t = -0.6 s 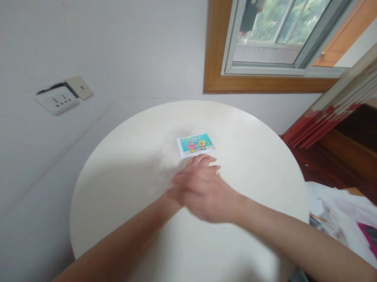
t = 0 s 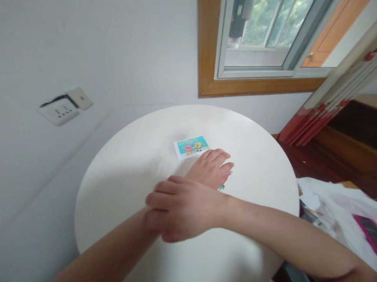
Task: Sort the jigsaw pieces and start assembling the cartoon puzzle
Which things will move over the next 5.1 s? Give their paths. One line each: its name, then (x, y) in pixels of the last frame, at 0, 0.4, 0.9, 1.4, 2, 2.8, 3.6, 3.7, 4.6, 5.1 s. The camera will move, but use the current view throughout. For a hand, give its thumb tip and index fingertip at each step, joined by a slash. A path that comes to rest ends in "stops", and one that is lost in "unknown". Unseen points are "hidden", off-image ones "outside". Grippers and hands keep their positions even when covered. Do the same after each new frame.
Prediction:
left hand: (228, 172)/(231, 167) (208, 174)/(215, 169) (188, 177)/(194, 173) (194, 180)/(198, 177) (194, 179)/(194, 179) (196, 174)/(196, 179) (197, 191)/(200, 181) (197, 191)/(199, 184) (188, 205)/(196, 199) (199, 195)/(208, 186)
right hand: (142, 241)/(138, 228) (191, 201)/(179, 197) (217, 175)/(207, 173) (212, 175)/(205, 175) (204, 178)/(197, 179) (203, 172)/(202, 178) (216, 184)/(214, 182) (218, 189)/(215, 186) (207, 203)/(200, 202) (222, 192)/(216, 186)

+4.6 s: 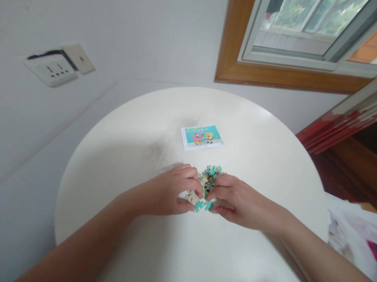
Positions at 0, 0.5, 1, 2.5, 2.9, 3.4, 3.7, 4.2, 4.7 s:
pile of small jigsaw pieces: (206, 186) (216, 187) (219, 186) (215, 188) (216, 188) (215, 193) stops
teal jigsaw piece: hidden hidden hidden hidden (228, 177) (225, 168) (221, 176) (215, 179) (214, 176)
left hand: (191, 205)/(201, 201) (206, 196)/(218, 188) (210, 204)/(224, 188) (206, 190)/(214, 183) (206, 190)/(215, 183) (209, 191)/(215, 187) (208, 180)/(214, 176) (211, 189)/(211, 192) (212, 181)/(210, 185)
right hand: (213, 208)/(206, 206) (233, 197)/(227, 189) (234, 185)/(228, 190) (229, 186)/(226, 186) (231, 178)/(227, 184) (231, 168)/(229, 174) (225, 174)/(223, 180) (215, 177)/(215, 184) (218, 173)/(218, 180)

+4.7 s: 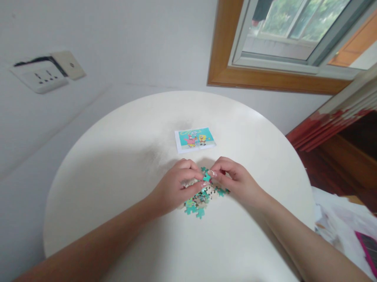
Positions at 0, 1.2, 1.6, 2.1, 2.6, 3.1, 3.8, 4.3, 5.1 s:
pile of small jigsaw pieces: (203, 195) (203, 195) (203, 195) (208, 191) (209, 190) (207, 190) (204, 191) (204, 192) (198, 196)
left hand: (205, 182)/(203, 186) (204, 194)/(211, 180) (204, 195)/(211, 182) (202, 194)/(210, 183) (202, 194)/(211, 183) (199, 192)/(206, 184) (197, 192)/(204, 187) (196, 190)/(203, 188) (190, 180)/(196, 180)
right hand: (210, 173)/(210, 181) (219, 164)/(218, 168) (218, 166)/(217, 169) (222, 187)/(218, 186) (223, 180)/(221, 187) (224, 180)/(224, 183) (226, 201)/(224, 206) (225, 185)/(217, 189) (212, 202)/(209, 198)

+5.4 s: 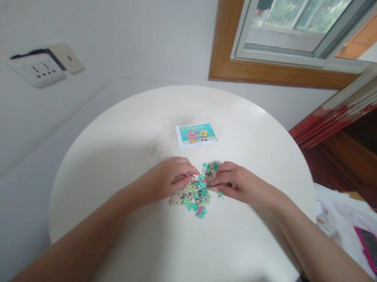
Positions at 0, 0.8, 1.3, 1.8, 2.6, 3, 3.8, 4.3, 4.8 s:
left hand: (191, 176)/(197, 177) (193, 179)/(199, 179) (193, 178)/(199, 179) (193, 178)/(198, 179) (192, 179)/(199, 180) (193, 179)/(199, 180) (184, 193)/(190, 184) (190, 183)/(192, 185) (197, 169)/(193, 180)
right hand: (215, 189)/(208, 191) (218, 174)/(218, 181) (218, 180)/(213, 177) (216, 178)/(211, 180) (218, 175)/(216, 175) (222, 187)/(211, 182) (221, 187)/(217, 186) (217, 186)/(213, 184) (215, 178)/(208, 183)

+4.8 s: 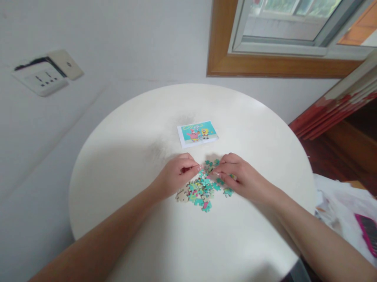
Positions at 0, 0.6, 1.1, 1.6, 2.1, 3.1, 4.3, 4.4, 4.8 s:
pale green jigsaw piece: hidden hidden hidden hidden hidden hidden (183, 190) (183, 187) (186, 171)
left hand: (201, 167)/(197, 177) (201, 168)/(205, 170) (179, 188)/(185, 183) (185, 184)/(183, 186) (203, 181)/(205, 183) (192, 177)/(197, 177) (177, 191)/(181, 189) (178, 189)/(181, 187) (184, 174)/(185, 170)
right hand: (217, 175)/(211, 179) (214, 176)/(210, 177) (222, 179)/(221, 186) (221, 176)/(217, 175) (214, 182)/(219, 195) (217, 173)/(217, 180) (220, 178)/(220, 180) (220, 177)/(220, 179) (212, 174)/(211, 173)

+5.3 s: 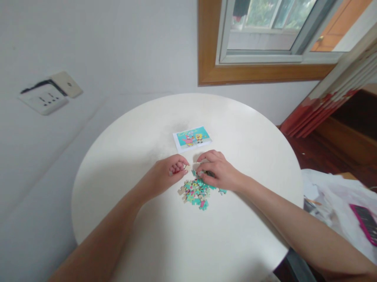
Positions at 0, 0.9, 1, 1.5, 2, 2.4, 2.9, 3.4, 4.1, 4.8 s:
pale green jigsaw piece: (188, 168) (198, 170) (197, 170) (200, 171) (198, 170) (199, 171) (203, 171) hidden hidden hidden
left hand: (187, 171)/(187, 168) (196, 175)/(199, 169) (196, 174)/(199, 169) (197, 176)/(198, 182) (196, 173)/(194, 182) (197, 174)/(196, 182) (198, 176)/(200, 182) (195, 174)/(200, 164) (196, 174)/(200, 168) (194, 169)/(195, 176)
right hand: (201, 176)/(198, 176) (204, 172)/(200, 173) (206, 170)/(201, 170) (206, 171)/(204, 169) (207, 170)/(201, 167) (203, 172)/(201, 173) (203, 166)/(204, 171) (209, 169)/(208, 168) (205, 173)/(200, 174) (207, 172)/(200, 168)

